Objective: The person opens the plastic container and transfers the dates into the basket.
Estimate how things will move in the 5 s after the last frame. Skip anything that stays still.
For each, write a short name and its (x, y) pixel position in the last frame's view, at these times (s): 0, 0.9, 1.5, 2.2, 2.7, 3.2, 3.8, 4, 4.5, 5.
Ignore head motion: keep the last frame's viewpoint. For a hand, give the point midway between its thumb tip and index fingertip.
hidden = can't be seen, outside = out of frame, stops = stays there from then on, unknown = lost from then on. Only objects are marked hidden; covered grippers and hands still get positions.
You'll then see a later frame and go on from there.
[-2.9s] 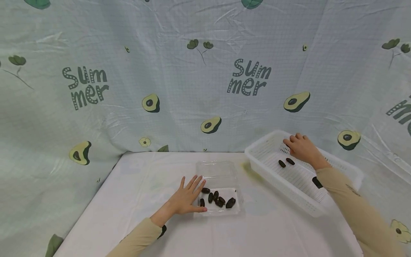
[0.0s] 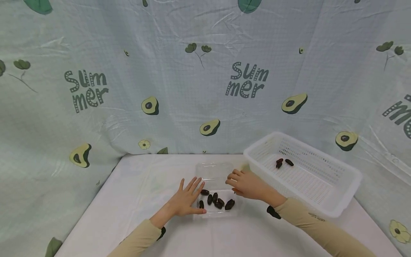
dark brown date: (215, 197) (215, 198) (215, 198) (215, 198) (225, 192) (237, 185) (264, 168) (275, 160) (287, 153) (291, 155)
right hand: (227, 186) (212, 198) (212, 198) (214, 199) (220, 196) (235, 184) (263, 169) (273, 162) (284, 153) (288, 155)

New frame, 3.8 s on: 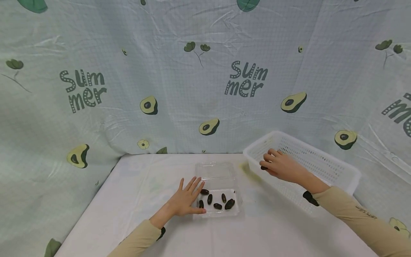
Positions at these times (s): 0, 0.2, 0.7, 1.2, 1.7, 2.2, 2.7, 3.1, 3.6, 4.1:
dark brown date: (264, 167) (275, 159) (286, 152) (290, 154) (287, 166) stops
right hand: (262, 168) (273, 161) (283, 153) (287, 154) (291, 156) (283, 155) (260, 166) (243, 181) (226, 192) (221, 196)

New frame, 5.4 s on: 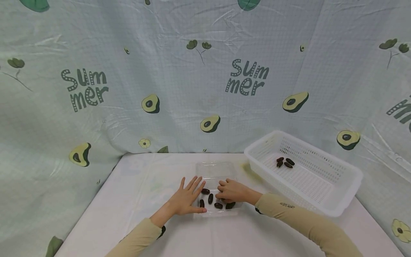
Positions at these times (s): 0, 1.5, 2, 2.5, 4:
dark brown date: (224, 199) (249, 177) (268, 161) (287, 154) hidden
right hand: (218, 199) (244, 183) (264, 165) (281, 155) (287, 154)

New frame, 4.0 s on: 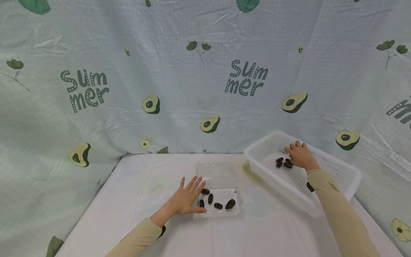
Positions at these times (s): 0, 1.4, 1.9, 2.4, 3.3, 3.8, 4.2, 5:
dark brown date: (218, 206) (218, 206) (218, 206) (218, 206) (218, 206) (217, 206) (219, 205) (232, 195)
right hand: (286, 154) (266, 161) (245, 177) (230, 190) (215, 206) (214, 207) (216, 206) (228, 196)

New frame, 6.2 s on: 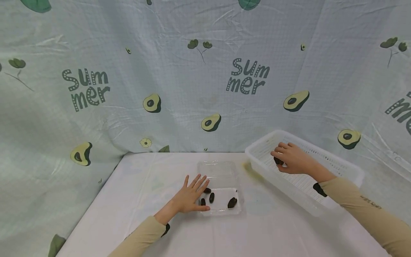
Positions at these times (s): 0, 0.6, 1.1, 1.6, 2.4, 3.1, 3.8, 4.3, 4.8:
dark brown date: (278, 161) (295, 148) (296, 150) (292, 173) stops
right hand: (272, 160) (290, 148) (293, 151) (292, 157) (275, 157) (251, 178) (224, 196) (213, 197) (208, 201)

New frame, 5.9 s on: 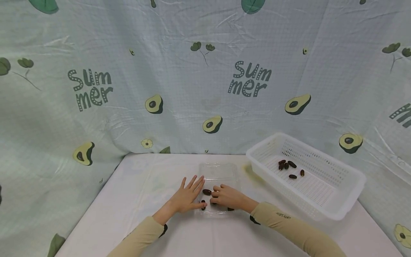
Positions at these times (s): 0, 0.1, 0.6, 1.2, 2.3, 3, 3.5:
dark brown date: (213, 202) (213, 202) (217, 201) (240, 190) hidden (293, 156) (295, 161)
right hand: (211, 202) (211, 202) (214, 201) (238, 191) (281, 161) (290, 156) (292, 161)

